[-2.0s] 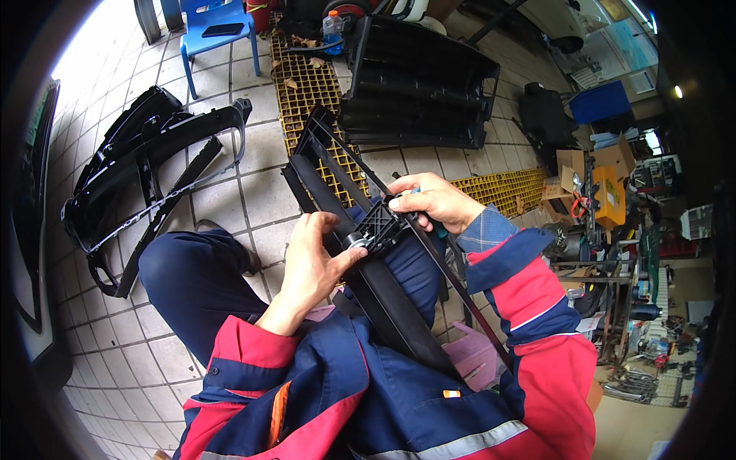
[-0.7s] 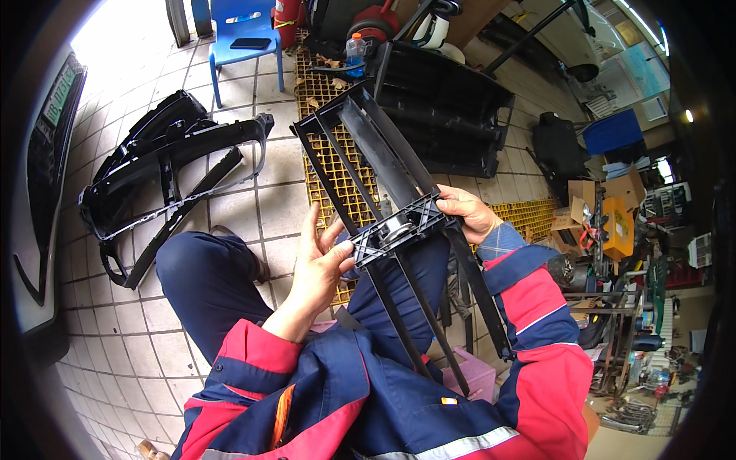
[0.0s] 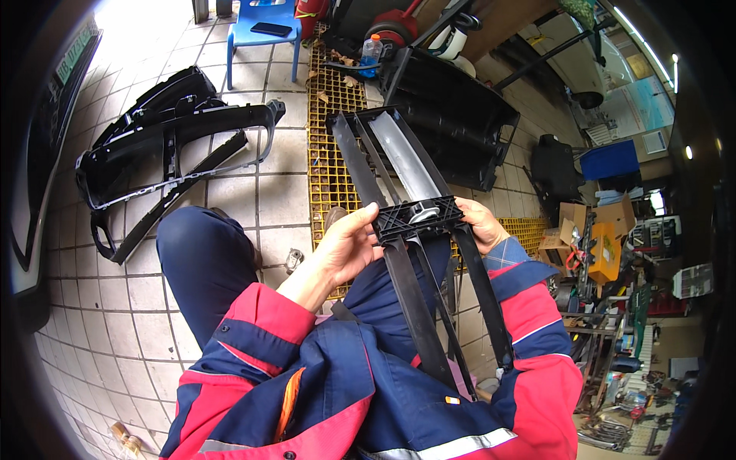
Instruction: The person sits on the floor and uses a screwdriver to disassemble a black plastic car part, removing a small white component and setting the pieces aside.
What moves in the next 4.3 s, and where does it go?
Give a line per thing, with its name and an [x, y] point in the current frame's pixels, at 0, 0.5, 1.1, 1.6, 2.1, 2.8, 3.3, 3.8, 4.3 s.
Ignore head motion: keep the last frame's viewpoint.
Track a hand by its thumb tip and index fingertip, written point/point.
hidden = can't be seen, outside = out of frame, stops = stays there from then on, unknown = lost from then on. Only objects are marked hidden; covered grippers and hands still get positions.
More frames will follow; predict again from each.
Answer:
black plastic grille shutter frame: [416, 221] [415, 219] [409, 221] [406, 221] [396, 229] [395, 228] [394, 224] [351, 112] [319, 134]
small white and black actuator: [424, 215] [424, 214] [418, 220] [414, 217] [413, 225] [412, 224] [427, 213] [510, 172] [377, 142]
green-handled screwdriver: hidden hidden [476, 202] [449, 197] hidden hidden [466, 225] [565, 208] [407, 159]
left hand: [371, 203]/[393, 208] [372, 203]/[389, 205] [358, 213]/[376, 210] [350, 200]/[378, 199] [351, 216]/[370, 216] [359, 227]/[370, 219] [359, 230]/[370, 216] [316, 125]/[330, 112] [294, 153]/[309, 131]
right hand: [453, 208]/[433, 202] [463, 204]/[444, 179] [455, 217]/[443, 185] [418, 220]/[397, 163] [429, 230]/[417, 205] [418, 221]/[419, 213] [443, 223]/[446, 203] [525, 192]/[541, 168] [386, 154]/[393, 137]

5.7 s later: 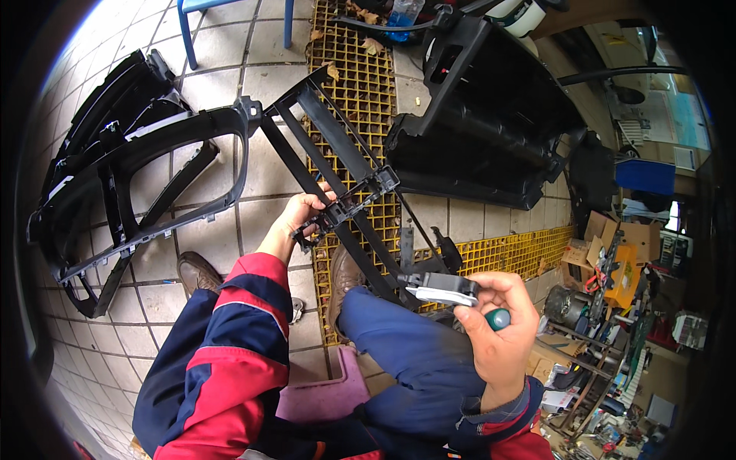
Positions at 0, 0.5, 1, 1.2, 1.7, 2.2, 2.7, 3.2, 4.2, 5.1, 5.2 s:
black plastic grille shutter frame: [357, 200] [353, 202] [352, 203] [349, 201] [337, 208] [337, 204] [337, 201] [339, 195] stops
small white and black actuator: [445, 290] [440, 302] [438, 304] [438, 304] [439, 300] [446, 274] [445, 273] [434, 281] [397, 325] [202, 323] [208, 331]
green-handled screwdriver: [497, 319] [494, 326] [491, 327] [491, 328] [491, 324] [497, 298] [496, 289] [492, 293] [468, 314] [379, 341] [374, 341]
left hand: [319, 206]/[334, 187] [317, 207]/[338, 190] [320, 207]/[330, 192] [321, 205]/[329, 189] [317, 209]/[319, 201] [323, 217]/[320, 224] [318, 216]/[322, 220] [319, 215]/[323, 219] [427, 332]/[413, 299] [193, 294]/[233, 284] [193, 307]/[235, 293]
right hand: [455, 307]/[472, 281] [449, 317]/[469, 291] [446, 320]/[465, 293] [446, 320]/[465, 293] [448, 316]/[467, 288] [461, 280]/[474, 258] [467, 267]/[471, 242] [453, 280]/[458, 249] [435, 318]/[446, 281] [373, 351]/[372, 352] [365, 354]/[366, 355]

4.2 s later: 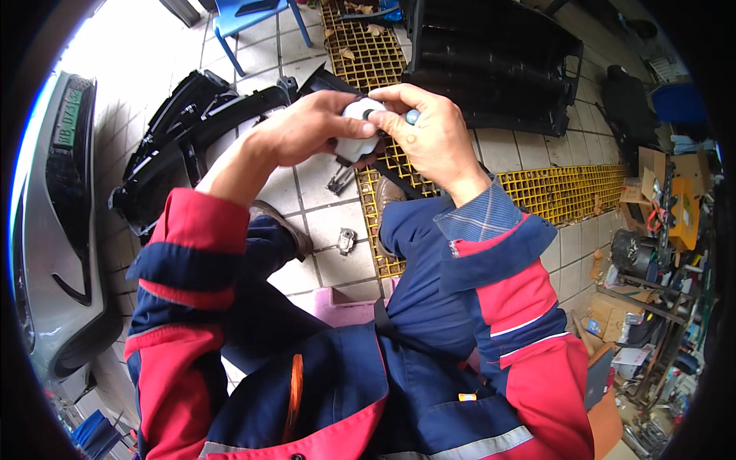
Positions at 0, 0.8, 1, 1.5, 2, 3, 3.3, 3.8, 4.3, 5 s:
small white and black actuator: [359, 129] [247, 156] [249, 160] [258, 166] [278, 159] [280, 145] stops
green-handled screwdriver: [412, 116] [438, 285] [435, 289] hidden hidden [383, 125] [368, 122] [383, 131] [381, 136] [389, 139]
long dark gray plastic slat: hidden [433, 259] [433, 259] [437, 261] [451, 252] [440, 55] [441, 66] [445, 76] [434, 80] [431, 80]
left hand: [376, 124]/[379, 125] [244, 133]/[270, 140] [242, 137]/[270, 145] [243, 144]/[270, 143] [256, 138]/[278, 142] [253, 146]/[277, 106] [259, 147]/[274, 112] [264, 142]/[277, 111] [271, 148]/[278, 111] [278, 149]/[281, 113]
right hand: [376, 112]/[380, 92] [432, 295]/[433, 297] [426, 301]/[428, 304] [422, 268]/[439, 273] [428, 266]/[442, 272] [385, 59]/[390, 35] [373, 76]/[385, 40] [371, 100]/[385, 47] [361, 106]/[378, 55] [369, 90]/[381, 57]

